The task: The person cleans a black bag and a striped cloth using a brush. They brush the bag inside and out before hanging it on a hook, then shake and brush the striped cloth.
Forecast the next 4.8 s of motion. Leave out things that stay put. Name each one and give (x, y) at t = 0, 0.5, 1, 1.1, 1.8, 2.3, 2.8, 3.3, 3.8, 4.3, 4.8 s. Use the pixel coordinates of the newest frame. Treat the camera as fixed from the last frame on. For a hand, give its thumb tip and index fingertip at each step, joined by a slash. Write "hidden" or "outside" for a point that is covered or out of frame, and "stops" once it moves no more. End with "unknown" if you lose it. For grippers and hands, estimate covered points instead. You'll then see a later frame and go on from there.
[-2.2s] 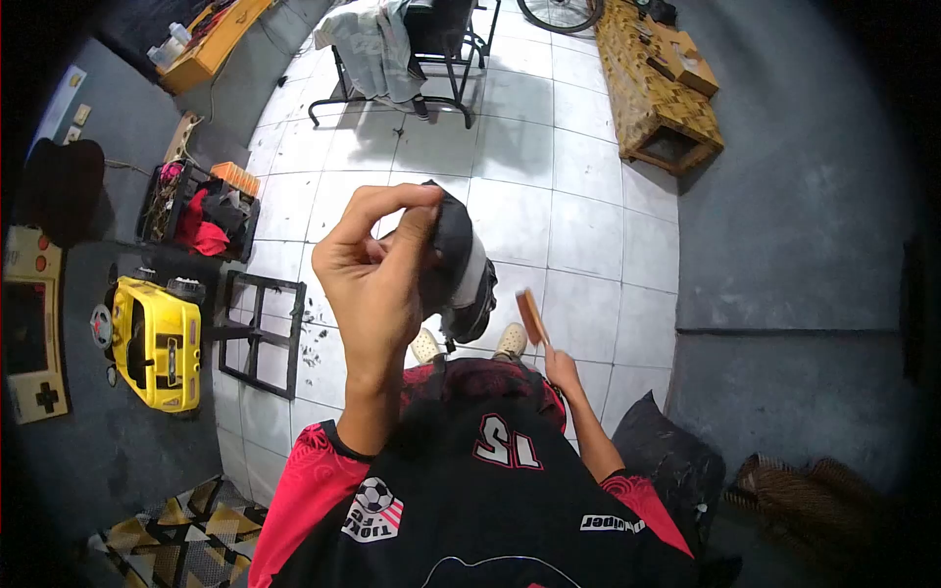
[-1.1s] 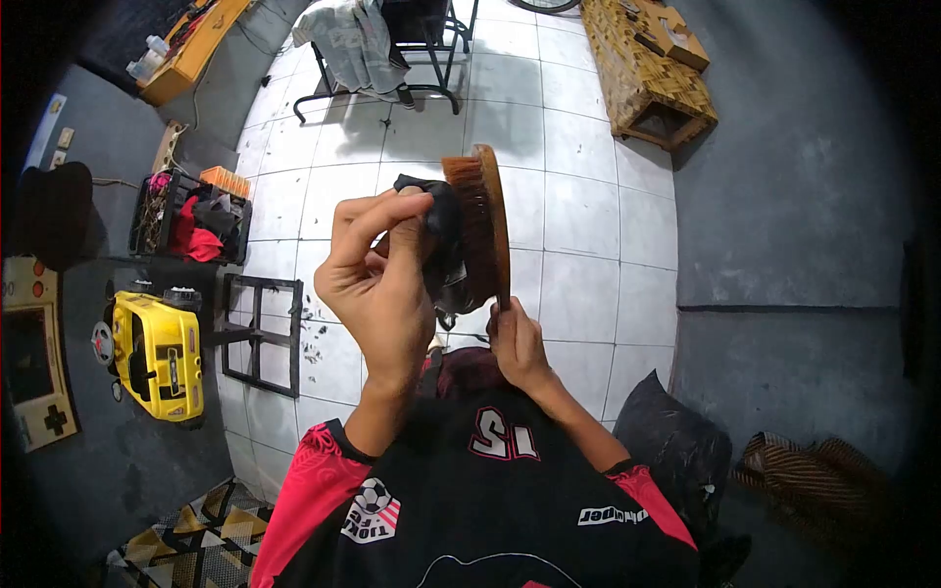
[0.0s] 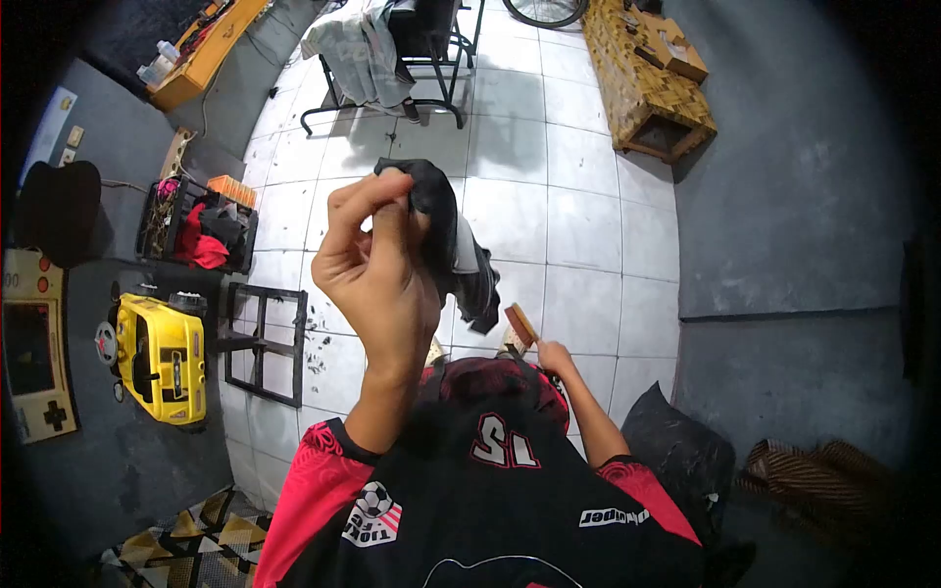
black and gray fabric bag: (453, 247) (479, 248) (464, 258) (464, 258) (480, 245) (497, 218) (475, 214) (471, 213) (456, 190) (472, 199) (500, 244)
wooden hand brush: (523, 326) (585, 221) (516, 289) (513, 238) (511, 263) (520, 292) (470, 215) (517, 218) (514, 292) (491, 264) (530, 228)
left hand: (390, 196)/(394, 178) (421, 210)/(425, 200) (410, 209)/(414, 192) (412, 209)/(416, 192) (421, 188)/(426, 174) (405, 161)/(407, 151) (410, 166)/(408, 139) (390, 148)/(386, 116) (359, 133)/(343, 95) (343, 152)/(301, 66) (439, 177)/(442, 149)
right hand: (536, 337)/(539, 350) (538, 311)/(516, 322) (537, 322)/(536, 332) (537, 299)/(526, 315) (527, 316)/(518, 323) (525, 317)/(528, 329) (492, 292)/(490, 292) (485, 313)/(486, 305) (506, 318)/(507, 331) (508, 318)/(509, 321) (538, 302)/(524, 305)

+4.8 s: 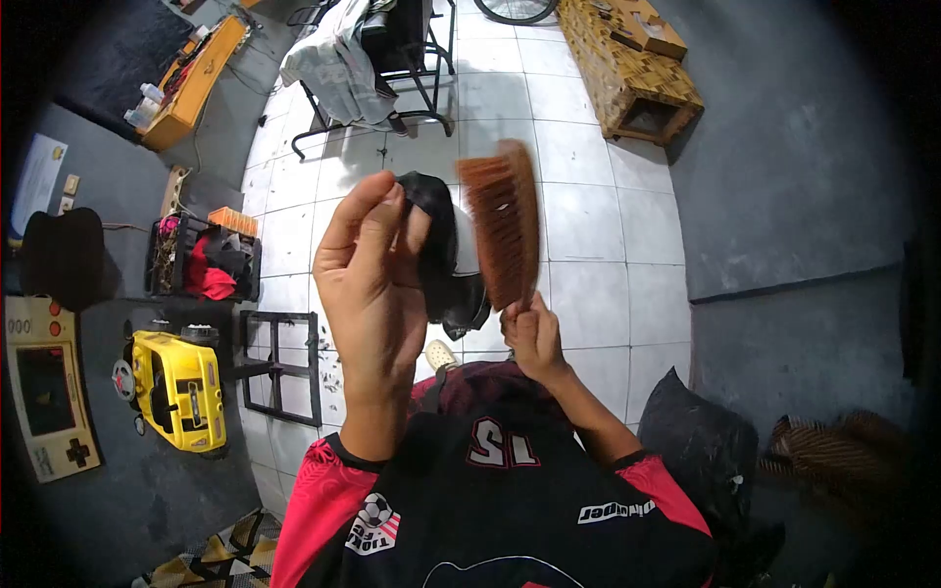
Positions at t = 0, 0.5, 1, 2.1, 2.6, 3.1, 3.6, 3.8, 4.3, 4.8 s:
black and gray fabric bag: (445, 257) (442, 251) (434, 268) (424, 267) (414, 279) (433, 297) (409, 316) (433, 311) (393, 292) (431, 297)
wooden hand brush: (506, 231) (533, 300) (490, 248) (527, 313) (490, 287) (459, 259) (536, 331) (500, 239) (511, 346) (464, 227)
left hand: (378, 203)/(379, 175) (360, 208)/(365, 194) (385, 232)/(385, 236) (351, 247)/(360, 229) (306, 240)/(293, 265) (356, 278)/(336, 291) (309, 293)/(294, 309) (342, 287)/(321, 298) (291, 252)/(269, 269) (383, 248)/(391, 225)
right hand: (520, 304)/(510, 308) (544, 328)/(543, 338) (518, 304)/(520, 305) (543, 333)/(547, 342) (520, 334)/(521, 332) (521, 303)/(511, 325) (554, 336)/(568, 345) (551, 301)/(544, 316) (538, 349)/(545, 357) (498, 301)/(487, 310)

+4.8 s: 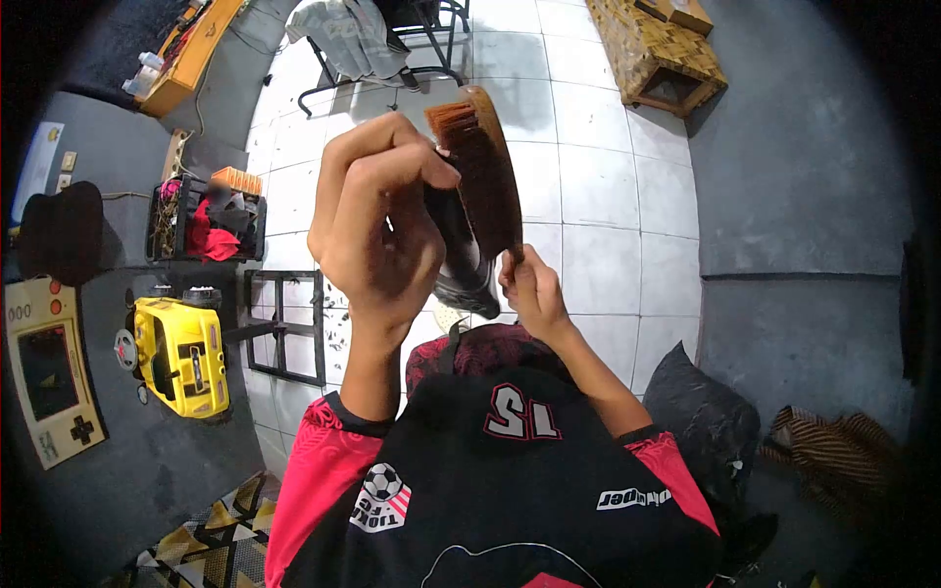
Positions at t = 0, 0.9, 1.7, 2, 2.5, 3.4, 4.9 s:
black and gray fabric bag: (459, 250) (454, 254) (456, 249) (448, 266) (463, 254) (440, 259) (429, 223)
wooden hand brush: (485, 179) (494, 215) (494, 209) (553, 310) (497, 212) (520, 256) (483, 195)
left hand: (401, 192)/(415, 162) (414, 231)/(417, 224) (416, 211)/(438, 185) (412, 218)/(434, 195) (407, 211)/(428, 184) (384, 216)/(400, 190) (348, 174)/(347, 137)
right hand: (521, 260)/(507, 269) (544, 265)/(536, 282) (539, 274)/(528, 293) (567, 303)/(580, 310) (546, 271)/(534, 291) (563, 287)/(564, 297) (524, 258)/(522, 266)

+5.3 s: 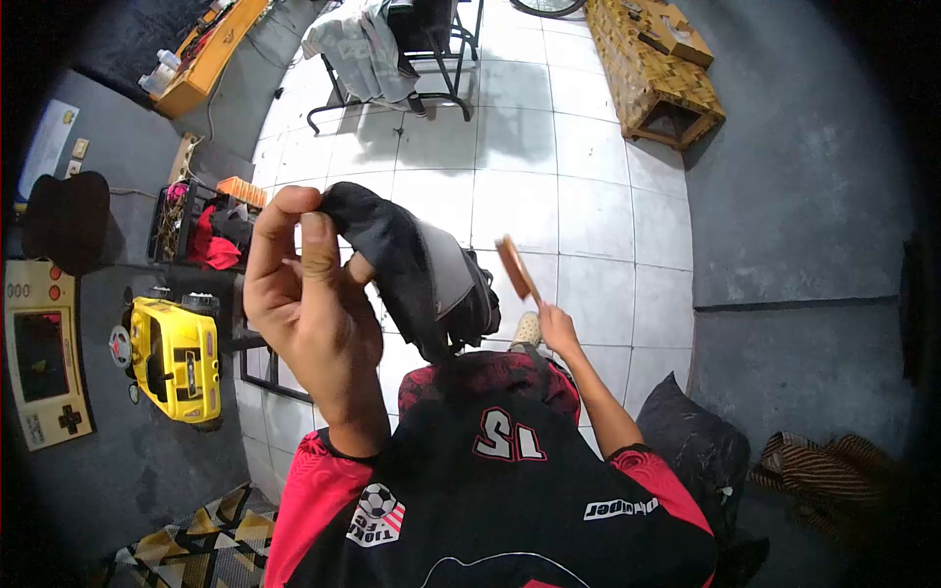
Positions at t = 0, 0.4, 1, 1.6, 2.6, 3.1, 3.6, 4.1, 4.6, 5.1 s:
black and gray fabric bag: (419, 273) (438, 255) (448, 188) (458, 262) (447, 303) (415, 316) (421, 327) (459, 320) (454, 255) (470, 325)
wooden hand brush: (519, 272) (492, 238) (498, 206) (509, 212) (431, 229) (444, 238) (440, 259) (571, 238) (512, 110) (464, 308)
left hand: (308, 229)/(304, 184) (336, 206)/(337, 177) (354, 151)/(337, 112) (407, 222)/(408, 205) (416, 297)/(422, 280) (403, 311)/(406, 289) (400, 343)/(405, 326) (450, 347)/(448, 331) (383, 250)/(382, 231) (426, 337)/(430, 335)
right hand: (540, 308)/(540, 317) (522, 306)/(523, 314) (505, 302)/(498, 293) (487, 305)/(514, 285) (480, 312)/(489, 296) (441, 326)/(474, 311) (478, 340)/(481, 319) (535, 318)/(539, 304) (526, 226)/(526, 206) (517, 336)/(507, 327)

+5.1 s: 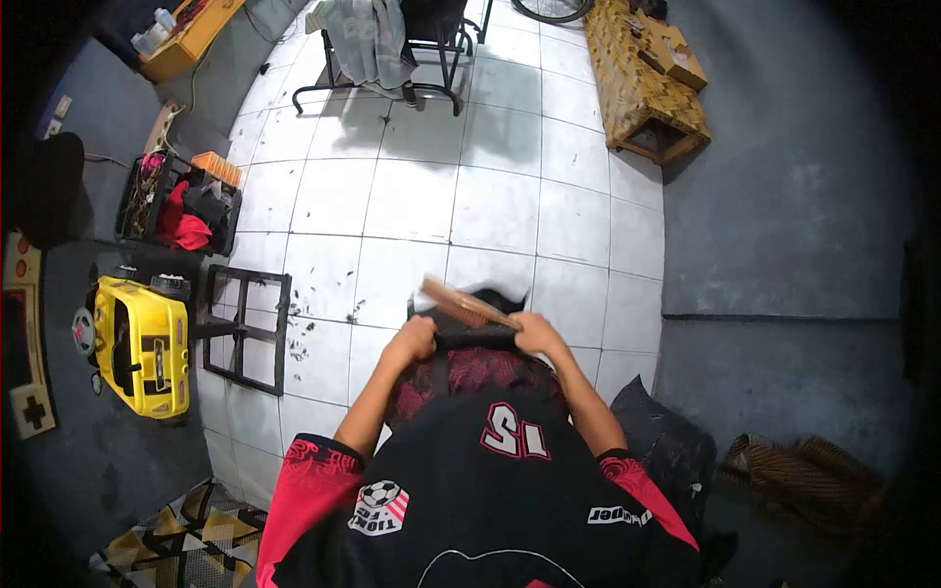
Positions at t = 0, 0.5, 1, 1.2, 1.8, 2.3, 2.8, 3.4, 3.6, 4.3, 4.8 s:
black and gray fabric bag: (473, 323) (476, 243) (476, 309) (489, 259) (478, 306) (468, 269) (500, 292) (514, 243) (497, 270) (498, 297) (480, 292)
wooden hand brush: (468, 306) (639, 314) (483, 221) (681, 207) (479, 225) (464, 292) (615, 173) (575, 215) (563, 229) (557, 186) (475, 222)
left hand: (429, 334)/(431, 332) (435, 305)/(458, 257) (427, 295)/(445, 274) (430, 279)/(459, 231) (420, 302)/(442, 269) (425, 342)/(435, 324) (474, 288)/(476, 282) (482, 262)/(491, 248) (463, 265)/(467, 233) (487, 270)/(481, 284) (453, 294)/(464, 277)
right hand: (521, 336)/(510, 327) (555, 277)/(552, 261) (529, 290)/(518, 274) (571, 253)/(567, 234) (535, 295)/(527, 277) (520, 325)/(506, 311) (556, 241)/(576, 235) (516, 272)/(503, 266) (533, 265)/(515, 259) (554, 262)/(557, 250) (524, 297)/(527, 260)

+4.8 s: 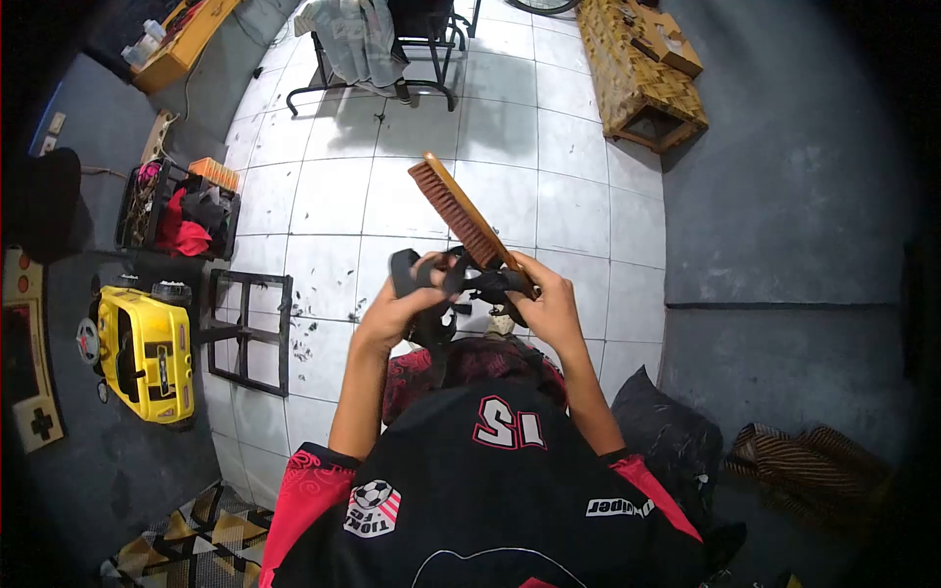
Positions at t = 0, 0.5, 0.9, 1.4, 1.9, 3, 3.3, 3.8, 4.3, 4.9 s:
black and gray fabric bag: (468, 287) (469, 281) (521, 293) (510, 314) (499, 293) (480, 239) (475, 241) (473, 229) (518, 238) (523, 229)
wooden hand brush: (462, 216) (461, 239) (524, 210) (577, 202) (584, 200) (544, 208) (510, 241) (555, 274) (511, 237) (611, 207)
left hand: (438, 290)/(450, 272) (393, 221)/(368, 188) (503, 306)/(507, 279) (461, 327)/(488, 315) (474, 284)/(461, 305) (444, 230)/(452, 221) (399, 247)/(402, 219) (403, 215)/(395, 193) (462, 227)/(462, 196) (490, 231)/(482, 210)
right hand: (514, 290)/(516, 253) (534, 288)/(532, 269) (554, 293)/(557, 278) (602, 259)/(616, 249) (586, 249)/(589, 251) (544, 275)/(543, 273) (518, 284)/(527, 268) (575, 308)/(578, 319) (526, 284)/(531, 278) (593, 279)/(584, 273)

